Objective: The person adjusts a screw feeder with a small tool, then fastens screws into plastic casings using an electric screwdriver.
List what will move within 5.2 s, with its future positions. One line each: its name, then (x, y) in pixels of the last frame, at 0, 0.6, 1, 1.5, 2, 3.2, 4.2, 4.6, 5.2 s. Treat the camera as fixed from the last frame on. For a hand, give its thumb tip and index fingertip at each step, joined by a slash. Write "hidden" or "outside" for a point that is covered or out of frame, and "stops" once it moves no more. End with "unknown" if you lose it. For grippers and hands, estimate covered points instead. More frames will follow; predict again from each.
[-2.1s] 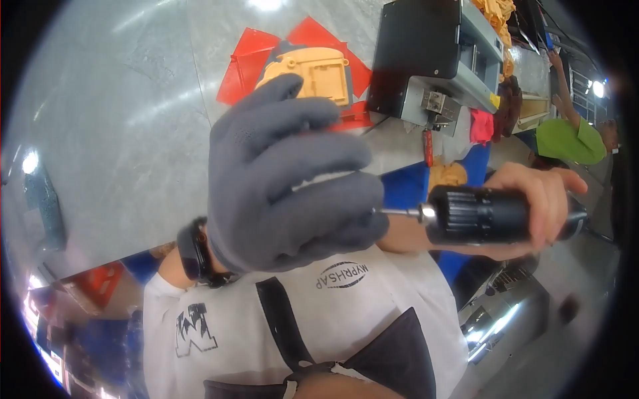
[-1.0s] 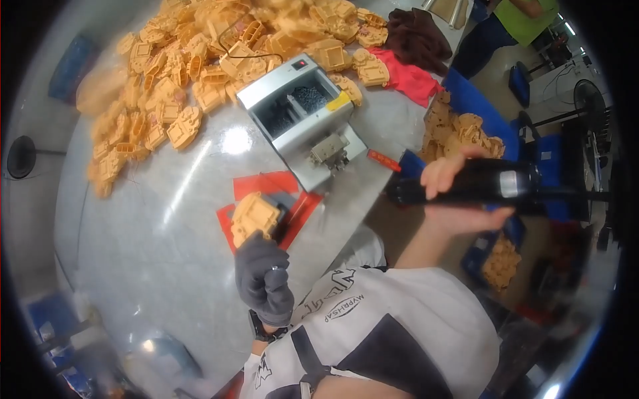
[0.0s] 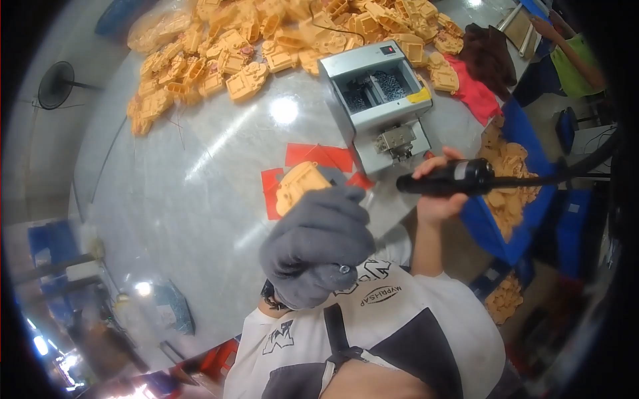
black electric screwdriver: (449, 179) (447, 181) (445, 182) (443, 188) (442, 187) (444, 186) (442, 182) (437, 181) (435, 179)
small metal tool bit: (343, 269) (343, 254) (332, 235) (279, 256) hidden hidden (172, 199) (165, 318) hidden
left hand: (350, 275)/(357, 252) (346, 268)/(362, 253) (340, 241)/(345, 231) (319, 240)/(269, 225) outside outside (174, 210)/(185, 176) (173, 335)/(167, 294) (219, 223)/(216, 223)
right hand: (463, 199)/(445, 147) (458, 199)/(441, 150) (453, 203)/(437, 152) (458, 207)/(440, 155) (454, 208)/(442, 157) (455, 210)/(440, 158) (455, 198)/(440, 151) (452, 197)/(441, 148) (458, 195)/(437, 147)

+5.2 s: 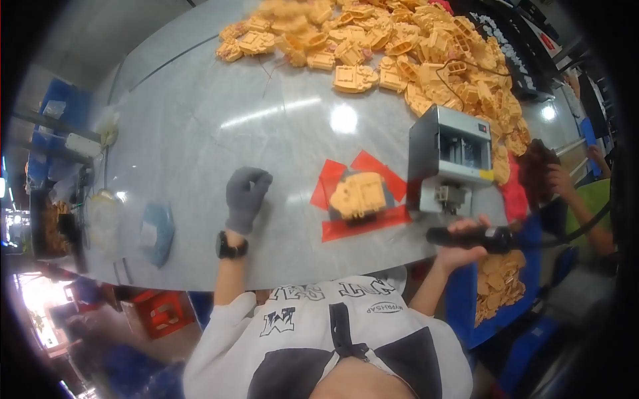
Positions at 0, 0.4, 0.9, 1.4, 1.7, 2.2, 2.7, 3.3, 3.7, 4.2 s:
black electric screwdriver: (471, 238) (473, 236) (489, 256) (502, 211) (498, 221) (505, 217) (469, 235) (422, 208) (413, 205) (418, 213)
left hand: (269, 178)/(266, 176) (275, 175)/(267, 166) (317, 218)/(289, 186) (317, 215)/(293, 190) (316, 217)/(294, 191) (332, 223)/(313, 196) (353, 221)/(333, 182) (351, 217)/(343, 180) stops
right hand: (486, 256)/(481, 215) (481, 250)/(480, 215) (506, 289)/(504, 230) (520, 241)/(502, 180) (516, 259)/(507, 189) (524, 262)/(512, 188) (491, 298)/(480, 196) (456, 265)/(427, 166) (445, 265)/(414, 169) (448, 280)/(422, 178)

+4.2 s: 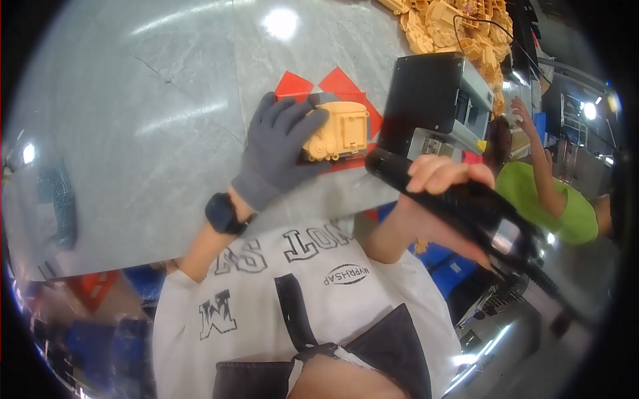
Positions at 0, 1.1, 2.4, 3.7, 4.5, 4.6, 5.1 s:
black electric screwdriver: (457, 201) (455, 199) (454, 192) (464, 242) (418, 204) (418, 196) (506, 214)
right hand: (474, 282)/(482, 167) (473, 276)/(482, 160) (436, 181)/(459, 155) (445, 241)/(484, 206) (359, 182)/(398, 161) (361, 176)/(393, 155) (509, 195)/(524, 185)

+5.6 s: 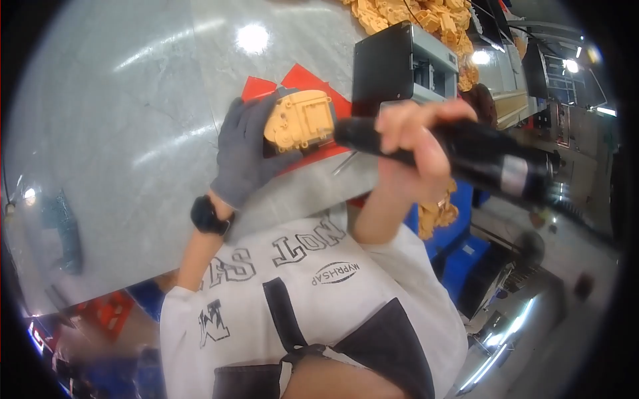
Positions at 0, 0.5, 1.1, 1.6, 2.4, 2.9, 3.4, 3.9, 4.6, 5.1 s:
black electric screwdriver: (447, 153) (385, 72) (361, 42) (385, 64) (443, 183) (431, 156) (444, 141) (462, 181) (442, 170) (436, 160)
orange plastic casing: (300, 120) (300, 120) (300, 120) (296, 123) (234, 167) (135, 303) hidden hidden hidden hidden
orange plastic casing: hidden hidden hidden hidden hidden hidden hidden outside (299, 120) (296, 115)
left hand: (293, 150)/(276, 97) (291, 152)/(272, 94) (289, 152)/(267, 97) (285, 149)/(263, 94) (217, 192)/(196, 159) (134, 298)/(133, 281) unknown
right hand: (422, 136)/(453, 100) (330, 60)/(362, 28) (303, 44)/(330, 15) (350, 47)/(368, 19) (450, 175)/(470, 141) (423, 145)/(444, 116) (440, 129)/(453, 108) (457, 168)/(471, 154) (433, 160)/(450, 140) (427, 152)/(443, 130)

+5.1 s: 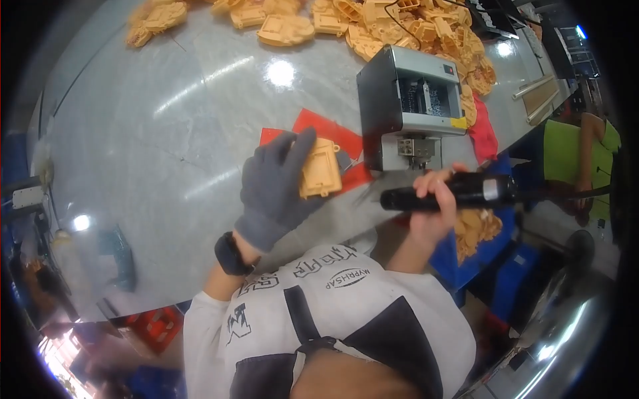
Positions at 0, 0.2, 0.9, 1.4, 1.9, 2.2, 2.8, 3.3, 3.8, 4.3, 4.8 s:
black electric screwdriver: (449, 194) (445, 192) (468, 209) (482, 172) (412, 199) (394, 186) (373, 170) (441, 204) (476, 168) (347, 214) (321, 201)
left hand: (318, 192)/(311, 132) (332, 188)/(318, 130) (336, 228)/(307, 169) (312, 189)/(293, 156) (304, 193)/(288, 155) (304, 193)/(286, 156) (304, 192)/(286, 156) (305, 194)/(286, 155) (303, 193)/(286, 155) (300, 194)/(281, 156) (298, 194)/(279, 157)
right hand: (438, 188)/(454, 161) (436, 186)/(450, 159) (461, 196)/(483, 172) (474, 153)/(493, 137) (385, 196)/(420, 152) (361, 180)/(393, 142) (332, 164)/(359, 134) (430, 200)/(459, 159) (461, 154)/(477, 136) (315, 210)/(342, 174) (287, 198)/(306, 165)

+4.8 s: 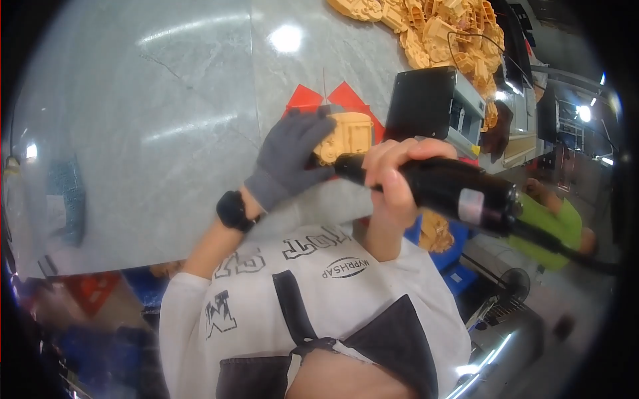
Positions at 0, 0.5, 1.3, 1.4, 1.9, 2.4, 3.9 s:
black electric screwdriver: (429, 185) (427, 177) (489, 196) (480, 210) (466, 132) (450, 103) (376, 41)
right hand: (384, 170)/(423, 147) (371, 158)/(407, 143) (483, 183)/(496, 174) (474, 200)/(494, 182) (433, 114)/(459, 87) (397, 87)/(423, 69) (302, 62)/(338, 38)

